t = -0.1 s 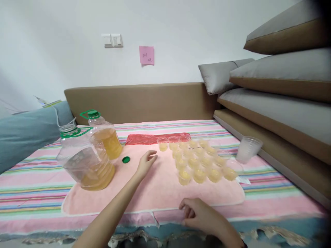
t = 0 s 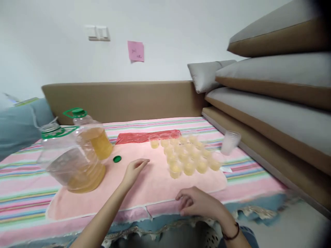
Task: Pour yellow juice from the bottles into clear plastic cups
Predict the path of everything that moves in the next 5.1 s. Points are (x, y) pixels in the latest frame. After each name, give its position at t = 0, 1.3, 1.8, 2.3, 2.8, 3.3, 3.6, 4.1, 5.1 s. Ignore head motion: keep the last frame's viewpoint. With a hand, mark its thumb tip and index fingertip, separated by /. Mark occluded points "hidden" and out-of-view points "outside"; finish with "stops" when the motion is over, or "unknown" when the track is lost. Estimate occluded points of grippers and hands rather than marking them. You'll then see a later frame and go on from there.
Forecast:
large uncapped juice bottle with green handle: (72, 162) (72, 162) (72, 162) (72, 162) (72, 162) (72, 162) (72, 169) (68, 173) (184, 239)
clear plastic cup: hidden (231, 136) (194, 129) (157, 173) (159, 176) stops
left hand: (149, 161)/(149, 162) (136, 165)/(144, 170) (131, 167)/(139, 172) (113, 174)/(128, 176) (106, 176)/(121, 177) (47, 192)/(46, 187) (33, 196)/(40, 192) (27, 196)/(35, 192) outside/(176, 196)
right hand: (183, 212)/(178, 201) (229, 131)/(241, 117) (193, 130)/(194, 103) (152, 181)/(151, 154) (151, 185)/(151, 156) (93, 178)/(105, 147) (65, 183)/(95, 145) (54, 187)/(94, 146) (195, 238)/(201, 188)

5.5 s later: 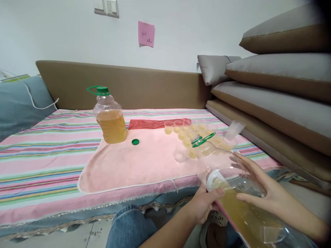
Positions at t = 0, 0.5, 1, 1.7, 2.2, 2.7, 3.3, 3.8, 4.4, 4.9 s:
large uncapped juice bottle with green handle: (238, 195) (237, 192) (238, 190) (238, 190) (237, 188) (238, 187) (237, 186) (236, 186) stops
left hand: (224, 191)/(221, 177) (220, 185)/(225, 175) (219, 186)/(231, 179) (226, 189)/(233, 180) (224, 187)/(235, 182) (223, 187)/(236, 182) (223, 186)/(234, 180) (221, 185)/(236, 182) stops
right hand: (235, 189)/(236, 155) (232, 183)/(236, 160) (229, 180)/(229, 156) (227, 175)/(225, 152) (226, 173)/(221, 150) (226, 172)/(219, 149) (224, 171)/(218, 150) stops

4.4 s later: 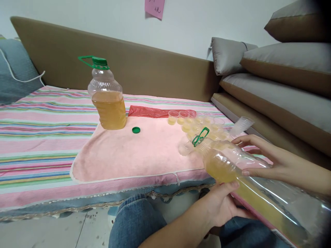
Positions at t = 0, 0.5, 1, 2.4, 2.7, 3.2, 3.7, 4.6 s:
large uncapped juice bottle with green handle: (255, 186) (255, 186) (255, 186) (254, 185) (253, 184) (246, 177) (213, 169) (106, 128)
left hand: (238, 184)/(251, 181) (238, 185)/(250, 181) (238, 185)/(250, 182) (239, 186)/(248, 180) (237, 183)/(245, 176) (238, 180)/(223, 159) (211, 190)/(191, 143) (51, 162)/(69, 145)
right hand: (241, 169)/(232, 146) (240, 168)/(232, 145) (239, 168)/(232, 147) (240, 168)/(231, 146) (239, 166)/(233, 145) (242, 168)/(244, 137) (214, 180)/(233, 131) (104, 144)/(131, 103)

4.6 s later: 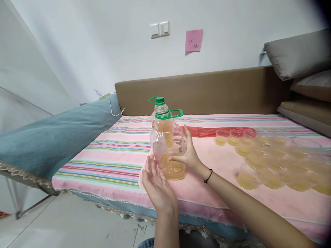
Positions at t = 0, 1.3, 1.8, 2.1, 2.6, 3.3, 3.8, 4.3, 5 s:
clear plastic cup: (249, 177) (249, 177) (248, 170) (244, 162) (228, 140) stops
left hand: (142, 169)/(148, 157) (236, 169)/(234, 161) (262, 176)/(238, 154) (257, 165)/(233, 146) (238, 146)/(222, 133) (239, 147)/(222, 134) (248, 157)/(239, 156) (238, 157)/(240, 169) (234, 156)/(234, 162)
right hand: (169, 160)/(186, 125) (285, 193)/(282, 203) (281, 201)/(269, 193) (281, 201)/(268, 191) (278, 203)/(262, 191) (275, 204)/(257, 191) (306, 193)/(302, 198) outside outside

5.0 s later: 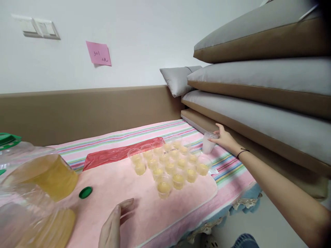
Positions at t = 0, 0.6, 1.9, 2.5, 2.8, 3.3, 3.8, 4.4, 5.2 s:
large uncapped juice bottle with green handle: (26, 222) (26, 222) (26, 222) (26, 222) (26, 222) (13, 236) (24, 243) outside outside
clear plastic cup: (209, 141) (211, 141) (145, 184) (138, 210) (137, 213) stops
left hand: (120, 204)/(130, 203) (121, 205)/(129, 201) (125, 222)/(119, 206) outside/(83, 240) outside outside outside unknown
right hand: (209, 139)/(215, 124) (210, 138)/(218, 122) (146, 191)/(149, 147) (135, 226)/(137, 183) (107, 234)/(113, 185) outside/(55, 191) outside/(60, 192) outside/(146, 205) outside/(201, 210)

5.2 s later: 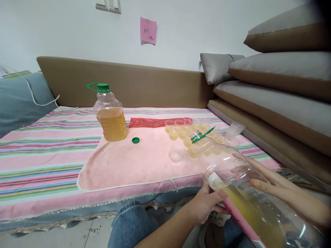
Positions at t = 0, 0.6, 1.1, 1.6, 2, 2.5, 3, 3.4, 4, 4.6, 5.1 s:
large uncapped juice bottle with green handle: (241, 193) (241, 192) (239, 189) (238, 187) (237, 186) stops
left hand: (226, 194)/(221, 175) (221, 193)/(233, 182) (216, 189)/(231, 176) (212, 188)/(238, 178) (211, 187)/(241, 179) (209, 187)/(241, 179) (209, 186)/(240, 178) stops
right hand: (246, 178)/(235, 154) (235, 173)/(225, 154) (233, 169)/(224, 152) (230, 167)/(221, 153) (227, 166)/(221, 153) (230, 167)/(222, 152) stops

